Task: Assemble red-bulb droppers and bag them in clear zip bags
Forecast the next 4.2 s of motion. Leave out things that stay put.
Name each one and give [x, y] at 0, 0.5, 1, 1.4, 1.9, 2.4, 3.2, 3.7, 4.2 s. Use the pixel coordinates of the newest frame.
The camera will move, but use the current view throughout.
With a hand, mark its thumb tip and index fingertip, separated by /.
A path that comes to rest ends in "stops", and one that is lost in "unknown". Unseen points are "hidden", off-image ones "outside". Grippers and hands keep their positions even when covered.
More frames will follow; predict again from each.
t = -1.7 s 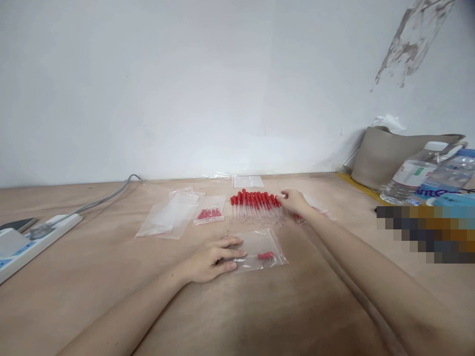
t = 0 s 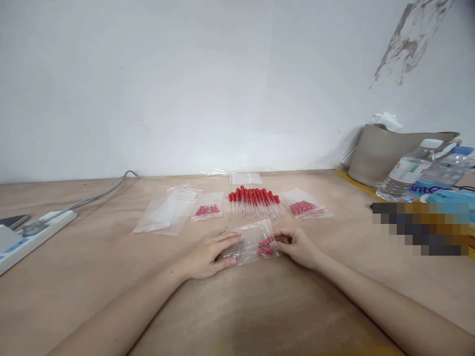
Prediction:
red-bulb dropper: hidden hidden [277, 203] [294, 201] [280, 230] [256, 244] [252, 244] stops
red-bulb dropper: hidden hidden hidden hidden hidden hidden [279, 205] [292, 217] [268, 230]
right hand: [269, 244]/[267, 243] [283, 207]/[283, 207] [271, 198]/[274, 196] [292, 197]/[293, 197] [282, 220]/[289, 221] [267, 240]/[270, 240] [274, 204]/[276, 200] [287, 212]/[293, 210] [274, 223]/[276, 222]

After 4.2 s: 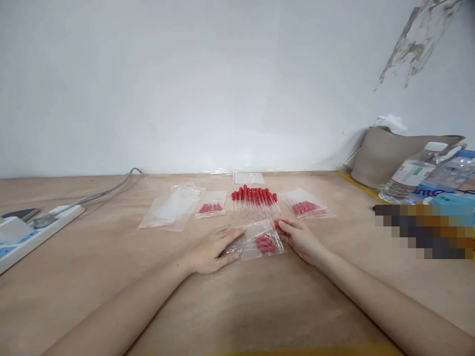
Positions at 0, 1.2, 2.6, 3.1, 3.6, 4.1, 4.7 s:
red-bulb dropper: [270, 228] [255, 235] [253, 238] [253, 238] [253, 238] [253, 238] hidden
red-bulb dropper: hidden hidden hidden [292, 212] [283, 222] [266, 228] [255, 235]
right hand: [277, 222]/[278, 220] [268, 234]/[268, 224] unknown

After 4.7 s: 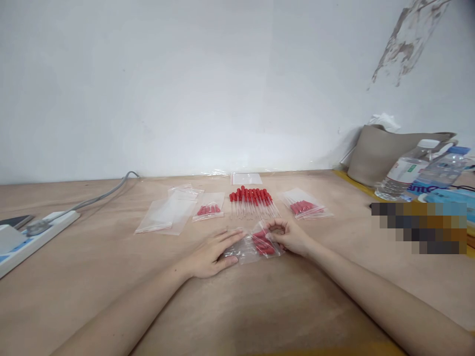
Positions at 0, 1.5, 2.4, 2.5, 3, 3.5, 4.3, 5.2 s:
clear zip bag: [252, 243] [253, 243] [293, 205] [297, 202] stops
clear zip bag: [159, 217] [159, 217] [159, 217] [159, 217] [157, 214] [182, 228] [248, 265] [250, 259]
red-bulb dropper: hidden hidden hidden hidden hidden [276, 203] [276, 197] [285, 230]
left hand: [237, 260]/[246, 234] [237, 260]/[247, 238] [188, 208]/[179, 201] [180, 207]/[169, 204] [176, 215]/[172, 220] unknown
right hand: [265, 235]/[265, 231] [267, 221]/[270, 230] unknown

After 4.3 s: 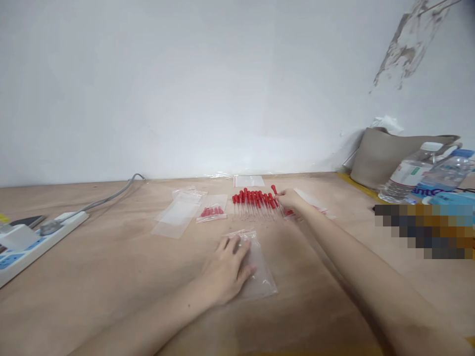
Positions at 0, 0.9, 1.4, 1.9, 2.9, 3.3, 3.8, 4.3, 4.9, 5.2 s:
clear zip bag: [251, 265] [253, 259] [251, 255] [255, 252] [260, 247] [259, 249] [259, 249] [255, 250] stops
red-bulb dropper: [278, 200] [287, 233] [268, 245] [264, 257] stops
red-bulb dropper: hidden hidden hidden hidden hidden [278, 203] [293, 222] [277, 242] [272, 244] [262, 251]
left hand: [250, 265]/[252, 243] [261, 280]/[265, 250] [258, 269]/[260, 238] [244, 272]/[250, 241] [242, 266]/[255, 254] [244, 273]/[254, 255] [244, 273]/[254, 248] [244, 273]/[252, 239] stops
right hand: [273, 198]/[275, 202] [279, 230]/[289, 219] [280, 245]/[279, 240] [279, 253]/[273, 258] [282, 214]/[283, 214] [273, 204]/[273, 201] [291, 218]/[296, 203] [279, 246]/[280, 243] [279, 249]/[279, 241] [274, 247]/[269, 245]

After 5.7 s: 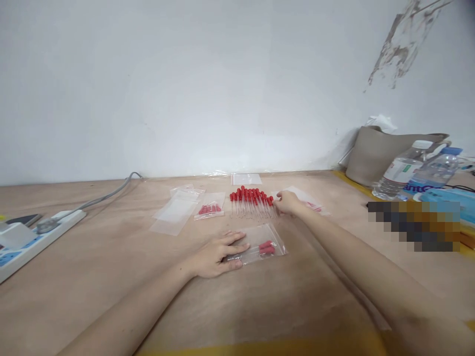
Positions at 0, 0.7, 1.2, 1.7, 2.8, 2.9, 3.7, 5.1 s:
red-bulb dropper: [279, 203] [280, 200] [285, 220] [269, 232] [256, 244] stops
red-bulb dropper: hidden hidden hidden hidden [270, 201] [277, 199] [282, 221] [254, 241]
left hand: [241, 266]/[251, 246] [240, 263]/[251, 245] [241, 263]/[249, 238] [241, 263]/[248, 235] [240, 263]/[250, 242] stops
right hand: [274, 203]/[274, 201] [277, 192]/[277, 192] [286, 213]/[296, 213] [274, 232]/[274, 230] [268, 201]/[268, 201] [272, 194]/[272, 196] [284, 216]/[287, 211] unknown

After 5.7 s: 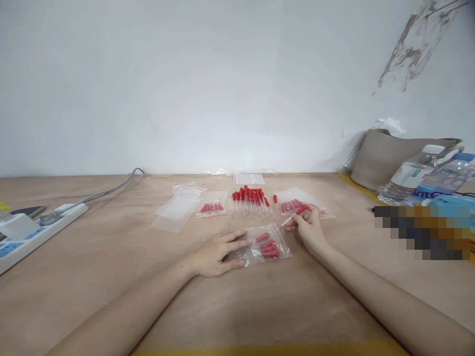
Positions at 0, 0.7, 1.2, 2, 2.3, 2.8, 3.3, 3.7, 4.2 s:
clear zip bag: [260, 245] [259, 245] [258, 244] [257, 244] [257, 244] [258, 244] [254, 232] [215, 201] [215, 205]
red-bulb dropper: [295, 215] [283, 224] [273, 228] [258, 236] hidden hidden hidden hidden hidden
left hand: [243, 266]/[253, 242] [243, 265]/[250, 233] [243, 265]/[251, 233] [243, 264]/[250, 233] [243, 264]/[251, 234] [241, 263]/[249, 231] [239, 225]/[244, 225] [222, 199]/[217, 192] [204, 201]/[200, 195]
right hand: [292, 214]/[303, 207] [281, 221]/[294, 216] [277, 228]/[282, 227] [268, 234]/[265, 232] [270, 230]/[268, 233] [271, 230]/[268, 232] [270, 230]/[262, 226] [275, 239]/[276, 237] [280, 239]/[280, 237]

